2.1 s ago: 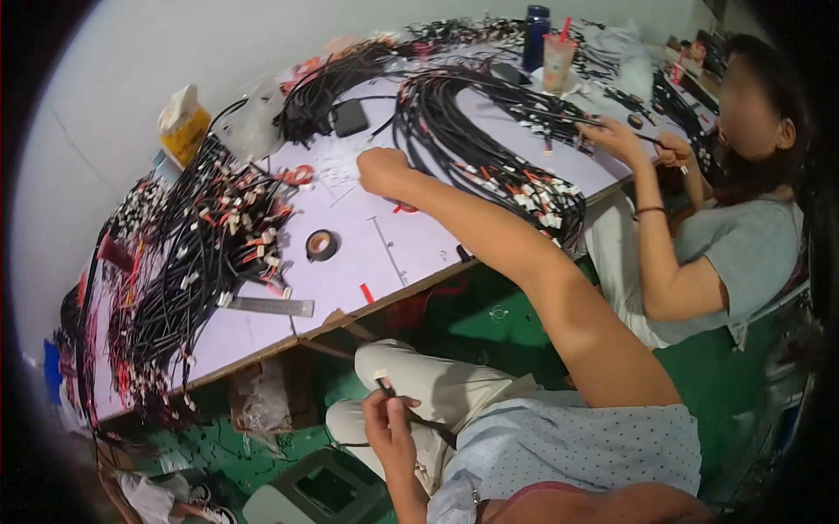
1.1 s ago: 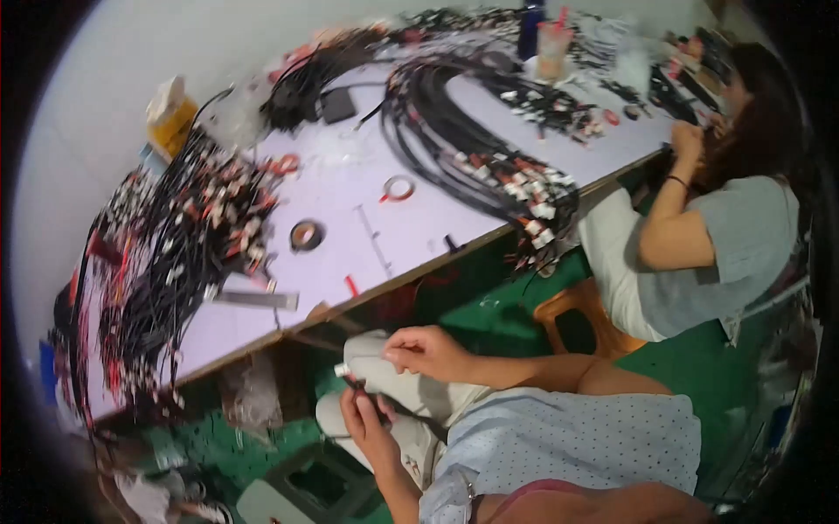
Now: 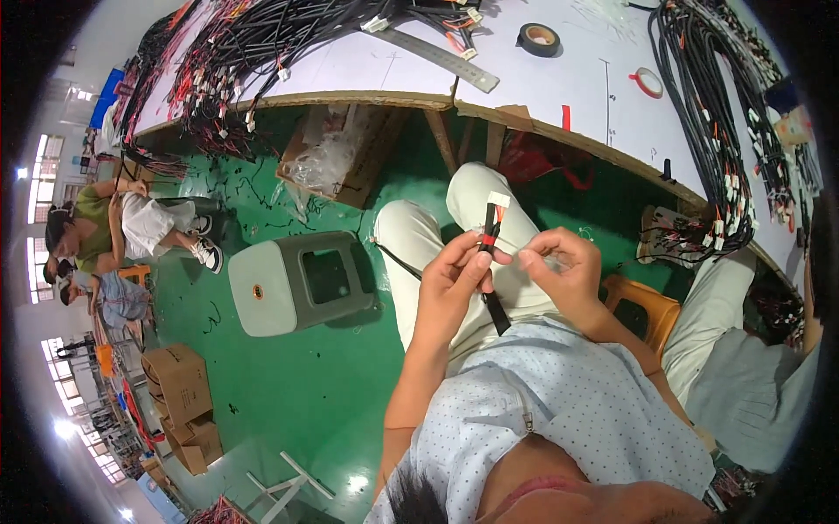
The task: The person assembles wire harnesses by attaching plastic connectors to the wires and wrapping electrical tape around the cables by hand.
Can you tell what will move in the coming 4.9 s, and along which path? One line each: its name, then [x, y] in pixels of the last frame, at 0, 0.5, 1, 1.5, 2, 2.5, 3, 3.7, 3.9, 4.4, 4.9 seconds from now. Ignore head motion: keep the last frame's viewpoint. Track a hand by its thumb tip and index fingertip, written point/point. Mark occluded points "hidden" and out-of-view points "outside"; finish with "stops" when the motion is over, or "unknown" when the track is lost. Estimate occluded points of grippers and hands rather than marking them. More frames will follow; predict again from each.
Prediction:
black wire harness with white connectors: [485, 265] [491, 257] [502, 241] [483, 253] [461, 235] [498, 243] [503, 271] [524, 262] stops
white zip tie: [513, 249] [512, 246] [522, 236] hidden hidden hidden [539, 266] [537, 261] [530, 263] [531, 268] [526, 269]
left hand: [486, 253]/[488, 233] [488, 251]/[485, 230] [500, 247]/[500, 227] [481, 258]/[477, 239] [464, 225]/[466, 212] [504, 231]/[504, 216] [507, 255]/[504, 245] [519, 266]/[522, 250] [516, 267]/[519, 250] stops
right hand: [525, 254]/[530, 250] [529, 258]/[518, 256] [530, 241]/[523, 243] [510, 264]/[502, 256] [701, 290]/[699, 295] [669, 277]/[658, 280] [547, 272]/[539, 258] [548, 283]/[540, 274] [550, 283]/[536, 274] [543, 275]/[538, 270] [540, 278]/[540, 272]

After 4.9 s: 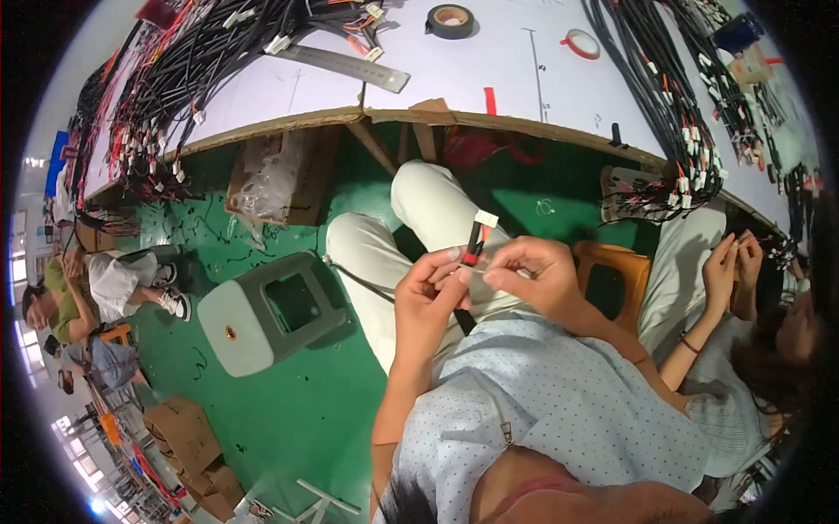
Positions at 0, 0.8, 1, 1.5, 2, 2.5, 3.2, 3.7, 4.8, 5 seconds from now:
black wire harness with white connectors: [468, 262] [472, 266] [469, 268] [471, 269] [461, 285] [469, 301] [471, 306] [476, 296] [476, 306] [484, 309]
white zip tie: [477, 270] [480, 263] [477, 268] [473, 270] [464, 260] [484, 289] [489, 285] [465, 264] [478, 283] [484, 278]
left hand: [464, 272]/[461, 250] [466, 272]/[463, 253] [466, 272]/[463, 252] [468, 275]/[465, 255] [472, 279]/[470, 262] [477, 304]/[482, 288] [486, 308]/[490, 291] [473, 297]/[465, 282] [479, 303]/[472, 281] [485, 312]/[476, 281]
right hand: [494, 277]/[493, 270] [495, 277]/[499, 272] [491, 282]/[502, 278] [488, 285]/[500, 284] [478, 278]/[489, 278] [490, 271]/[481, 269] [486, 256]/[477, 254] [493, 310]/[484, 286] [517, 273]/[497, 266] [510, 258]/[485, 265]

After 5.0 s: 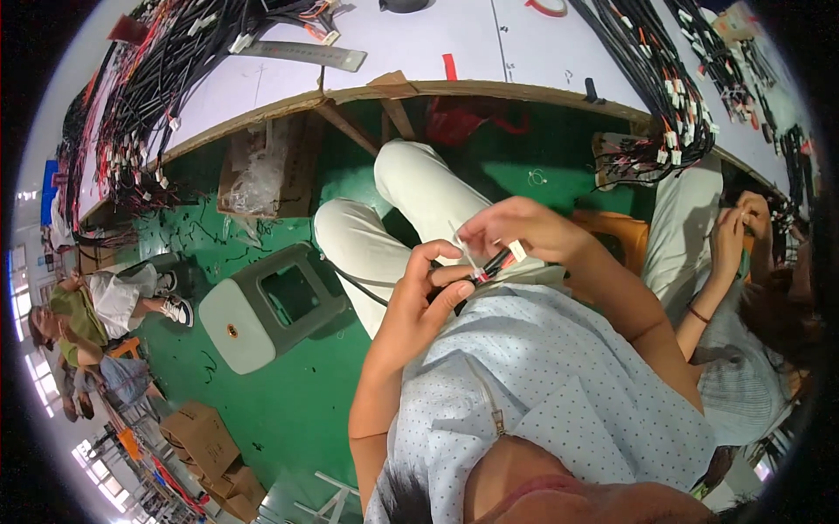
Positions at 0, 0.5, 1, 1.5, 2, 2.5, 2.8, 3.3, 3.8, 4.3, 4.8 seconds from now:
black wire harness with white connectors: [467, 282] [475, 292] [466, 290] [470, 290] [488, 383] [429, 248] [449, 259] [447, 280] [459, 334] [421, 222] [419, 217]
white zip tie: [464, 250] [484, 277] [480, 271] [485, 268] [489, 376] [424, 255] [447, 220] [455, 271] [470, 329] [411, 227] [376, 222]
left hand: [468, 285]/[456, 254] [478, 299]/[464, 255] [474, 299]/[463, 260] [475, 298]/[470, 280] [471, 383]/[469, 371] [418, 255]/[411, 248] [442, 254]/[431, 243] [434, 284]/[435, 267] [451, 331]/[458, 325] [414, 239]/[391, 222] [393, 216]/[380, 189]
right hand: [489, 227]/[466, 237] [479, 255]/[468, 260] [480, 248]/[475, 252] [493, 237]/[484, 242] [524, 359]/[511, 359] [453, 221]/[437, 214] [453, 212]/[435, 220] [451, 219]/[440, 226] [483, 326]/[470, 329] [484, 183]/[464, 141] [431, 241]/[419, 233]

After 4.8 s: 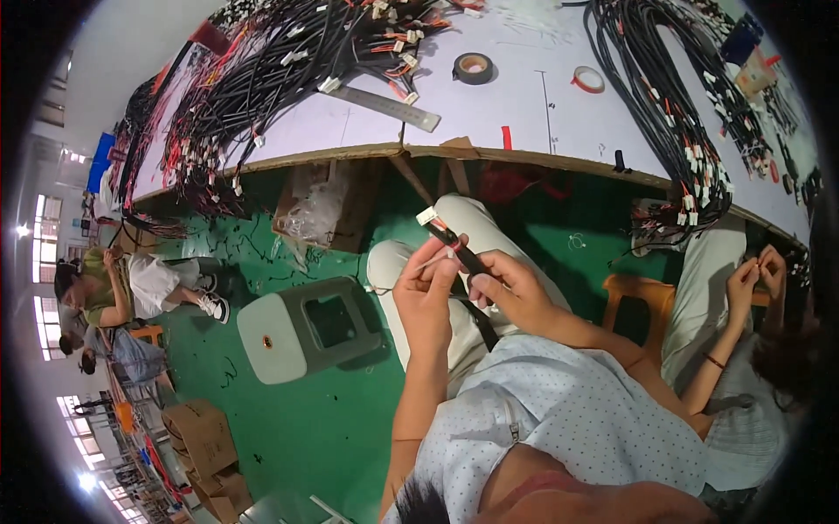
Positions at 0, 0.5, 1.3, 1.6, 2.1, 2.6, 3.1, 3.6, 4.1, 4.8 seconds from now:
black wire harness with white connectors: [469, 261] [484, 266] [491, 277] [496, 276] [498, 305] [508, 314] [511, 343] [514, 306] [475, 244] [453, 236]
white zip tie: [434, 259] [450, 272] [460, 274] [474, 268] [498, 289] [519, 277] [514, 326] [512, 298] [426, 209] [348, 198]
left hand: [450, 257]/[440, 233] [467, 266]/[465, 248] [480, 271]/[476, 262] [467, 270]/[478, 241] [493, 278]/[485, 262] [502, 308]/[506, 299] [507, 337]/[512, 333] [503, 302]/[503, 298] [461, 227]/[405, 189] [396, 202]/[325, 184]
right hand: [477, 282]/[468, 275] [485, 273]/[476, 278] [498, 274]/[489, 293] [502, 269]/[485, 285] [528, 264]/[509, 265] [524, 274]/[514, 275] [520, 320]/[516, 319] [515, 274]/[500, 266] [476, 272]/[460, 265] [508, 260]/[476, 258]

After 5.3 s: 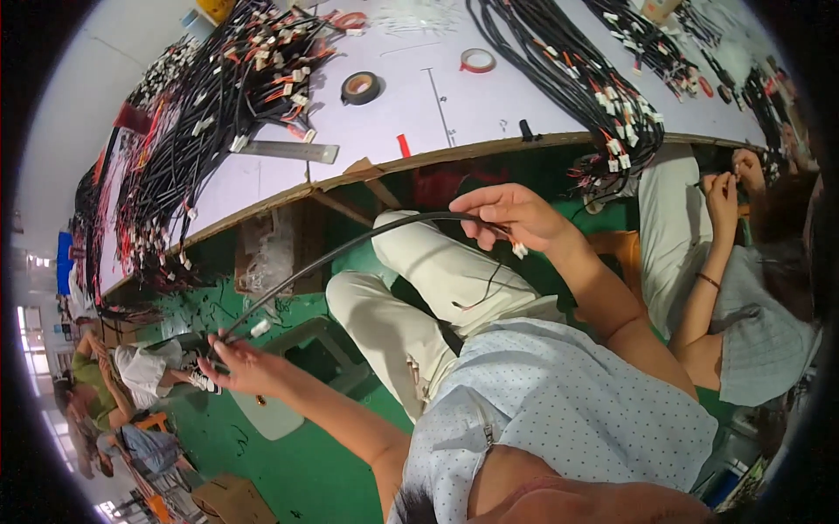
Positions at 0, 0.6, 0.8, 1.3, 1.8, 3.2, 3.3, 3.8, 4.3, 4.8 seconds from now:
black wire harness with white connectors: [347, 245] [412, 290] [391, 287] [386, 313] [375, 321] [425, 298] [427, 294] [378, 316] [372, 311] [416, 288]
left hand: [218, 344]/[201, 353] [347, 377]/[340, 373] [342, 360]/[343, 358] [443, 271]/[443, 265] [443, 294]/[439, 293] [439, 295]/[434, 290] [440, 292]/[436, 289] [456, 294]/[452, 291] [450, 293]/[446, 291] [434, 292]/[427, 277]
right hand: [486, 212]/[457, 208] [478, 226]/[453, 222] [475, 230]/[452, 227] [487, 250]/[466, 246] [460, 287]/[453, 280] [453, 297]/[446, 288] [456, 293]/[451, 288] [464, 299]/[466, 303] [452, 288]/[455, 303] [444, 292]/[445, 294]

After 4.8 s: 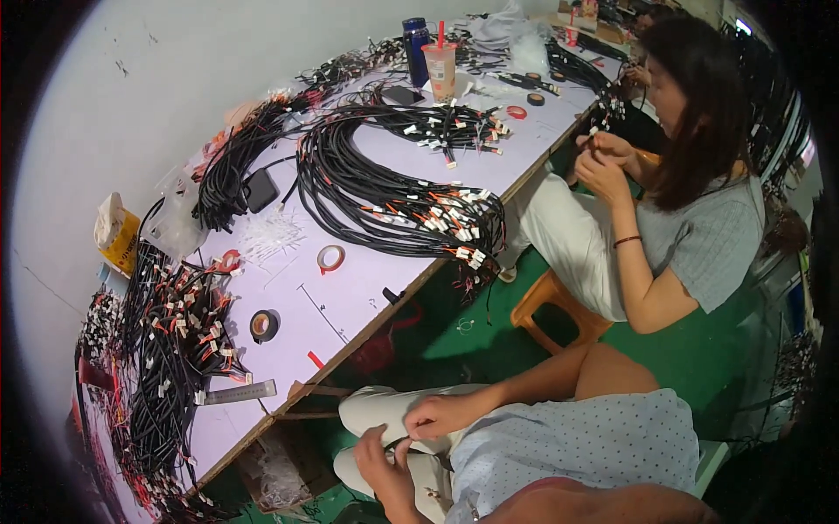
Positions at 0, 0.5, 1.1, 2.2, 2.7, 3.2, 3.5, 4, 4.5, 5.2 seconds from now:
black wire harness with white connectors: [393, 447] [367, 461] [345, 477] [387, 458] [397, 452] [401, 448] [394, 438] [380, 438] [286, 457] [270, 464]
white zip tie: hidden hidden hidden [342, 443] [333, 444] [335, 440] [335, 438] [327, 432] hidden hidden
left hand: [408, 442]/[395, 435] [377, 456]/[383, 443] [369, 476]/[367, 469] [382, 479]/[385, 473] [387, 471]/[393, 464] [397, 470]/[403, 460] [372, 476]/[378, 460] [334, 462]/[333, 454] [222, 429]/[216, 415] [232, 408]/[230, 401]
right hand: [417, 437]/[420, 438] [413, 457]/[417, 458] [392, 459]/[384, 458] [396, 450]/[385, 447] [404, 453]/[392, 453] [406, 445]/[396, 445] [403, 433]/[397, 433] [385, 435]/[376, 441] [267, 445]/[268, 453] [258, 443]/[256, 452]

